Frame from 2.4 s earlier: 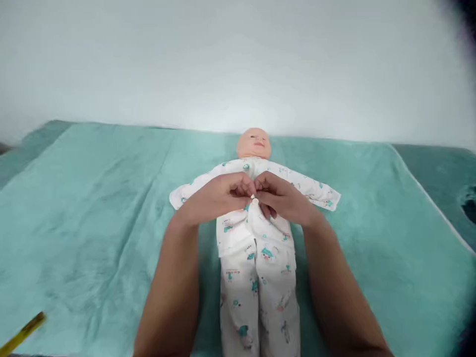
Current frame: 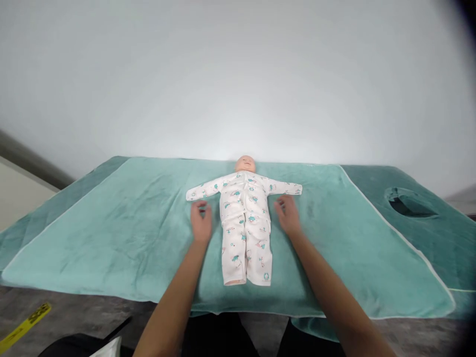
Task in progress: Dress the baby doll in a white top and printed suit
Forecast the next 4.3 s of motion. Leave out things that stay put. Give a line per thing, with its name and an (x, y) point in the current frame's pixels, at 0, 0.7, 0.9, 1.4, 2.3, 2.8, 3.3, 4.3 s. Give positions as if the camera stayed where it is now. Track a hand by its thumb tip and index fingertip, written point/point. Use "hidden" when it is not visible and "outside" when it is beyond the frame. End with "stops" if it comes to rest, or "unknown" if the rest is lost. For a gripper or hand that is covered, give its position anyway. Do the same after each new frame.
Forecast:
left hand: (210, 210)/(209, 205) (226, 223)/(230, 220) (226, 223)/(229, 222) (222, 214)/(224, 225) (236, 282)/(239, 275) (234, 301)/(241, 298) (215, 214)/(216, 209) (227, 188)/(229, 187)
right hand: (273, 207)/(272, 205) (269, 218)/(264, 216) (269, 220)/(264, 221) (267, 220)/(267, 226) (265, 283)/(262, 282) (267, 304)/(264, 307) (275, 209)/(276, 208) (263, 186)/(264, 182)

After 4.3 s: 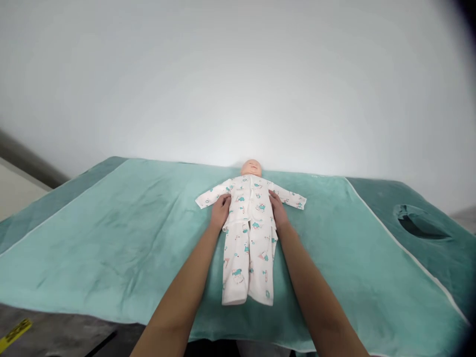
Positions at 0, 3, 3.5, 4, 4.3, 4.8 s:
crumpled off-white baby clothes: hidden hidden (303, 249) (332, 215) (330, 218) (331, 228)
left hand: (231, 197)/(233, 196) (234, 233)/(239, 229) (226, 227)/(227, 227) (223, 231)/(223, 227) (223, 230)/(224, 227) (230, 215)/(231, 214)

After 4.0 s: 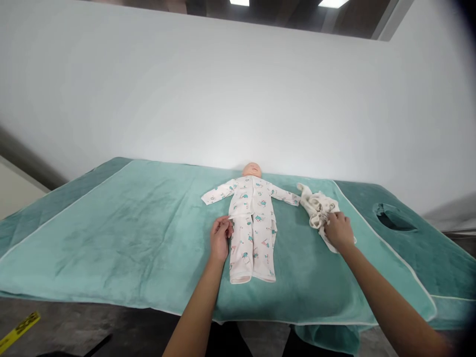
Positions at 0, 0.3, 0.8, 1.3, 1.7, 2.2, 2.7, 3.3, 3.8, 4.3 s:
crumpled off-white baby clothes: (321, 212) (320, 214) (321, 220) (321, 226) stops
left hand: (229, 222)/(229, 219) (229, 222)/(229, 219) (235, 208)/(236, 208) (247, 179)/(255, 175) (248, 178)/(255, 174) (251, 180)/(255, 178) (247, 188)/(253, 185) (248, 186)/(253, 185) (248, 186)/(255, 187) (248, 196)/(254, 197)
right hand: (326, 223)/(325, 219) (320, 232)/(320, 229) (294, 226)/(296, 221) (252, 179)/(254, 183) (254, 176)/(255, 182) (256, 177)/(258, 182) (250, 193)/(255, 194) (258, 191)/(258, 196) (258, 187)/(258, 193) (253, 205)/(263, 204)

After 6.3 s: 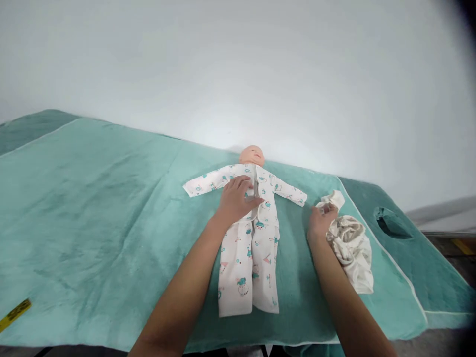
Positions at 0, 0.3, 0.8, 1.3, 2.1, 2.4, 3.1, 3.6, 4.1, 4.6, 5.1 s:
baby doll: (252, 156) (252, 156) (252, 156) (252, 156) (251, 158) (252, 158) (270, 155) (273, 157) (273, 157) (260, 161) (263, 162)
printed baby top: (253, 192) (253, 192) (247, 189) (250, 188) (242, 190) (223, 200) (230, 200) (231, 203) (230, 202) (221, 203) (287, 201)
left hand: (261, 200)/(253, 191) (252, 196)/(252, 195) (231, 175)/(234, 180) (228, 185)/(235, 174) (224, 181)/(221, 169) (227, 179)/(221, 170) (220, 184)/(218, 174) (215, 185)/(217, 180) (219, 181)/(213, 171) (199, 181)/(197, 180) (213, 189)/(211, 178)
right hand: (314, 205)/(327, 199) (262, 178)/(263, 182) (268, 171)/(268, 181) (253, 176)/(251, 170) (226, 177)/(223, 174) (226, 180)/(220, 174) (249, 173)/(240, 166) (258, 170)/(249, 164) (257, 170)/(248, 161) (263, 180)/(259, 170) (304, 200)/(307, 203)

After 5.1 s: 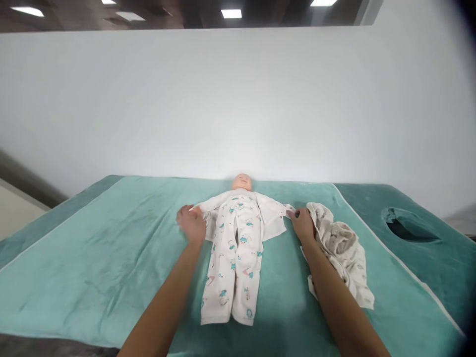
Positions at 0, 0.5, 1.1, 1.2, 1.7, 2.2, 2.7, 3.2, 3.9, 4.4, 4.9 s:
baby doll: (242, 184) (237, 185) (232, 186) (230, 187) (217, 185) (231, 190) (229, 199) stops
printed baby top: (271, 215) (273, 216) (271, 217) (270, 217) (264, 218) (268, 222) (266, 227) stops
printed baby pants: (235, 257) (235, 257) (235, 257) (235, 257) (235, 257) (235, 257) (225, 261) (226, 269) (226, 281) (225, 287) (229, 300)
right hand: (288, 211)/(294, 214) (289, 211)/(294, 217) (293, 210)/(297, 215) (294, 209)/(297, 215) (297, 209)/(300, 214) (298, 207)/(296, 206) (239, 212)/(244, 204) (242, 214)/(247, 222) (253, 237)/(257, 251) (237, 291)/(243, 275) (244, 312)/(250, 279)

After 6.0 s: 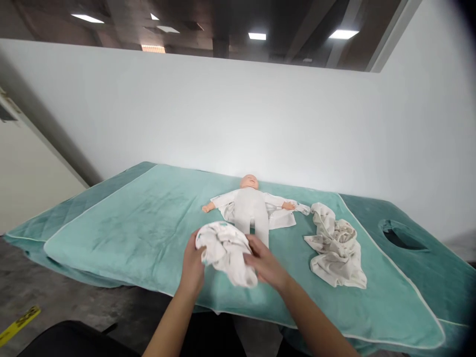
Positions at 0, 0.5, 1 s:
printed baby pants: (226, 252) (214, 226) (214, 226)
left hand: (211, 238)/(207, 227) (233, 249)/(238, 237) (247, 230)/(246, 226)
right hand: (241, 254)/(238, 237) (269, 212)/(271, 208) (255, 188)/(256, 190)

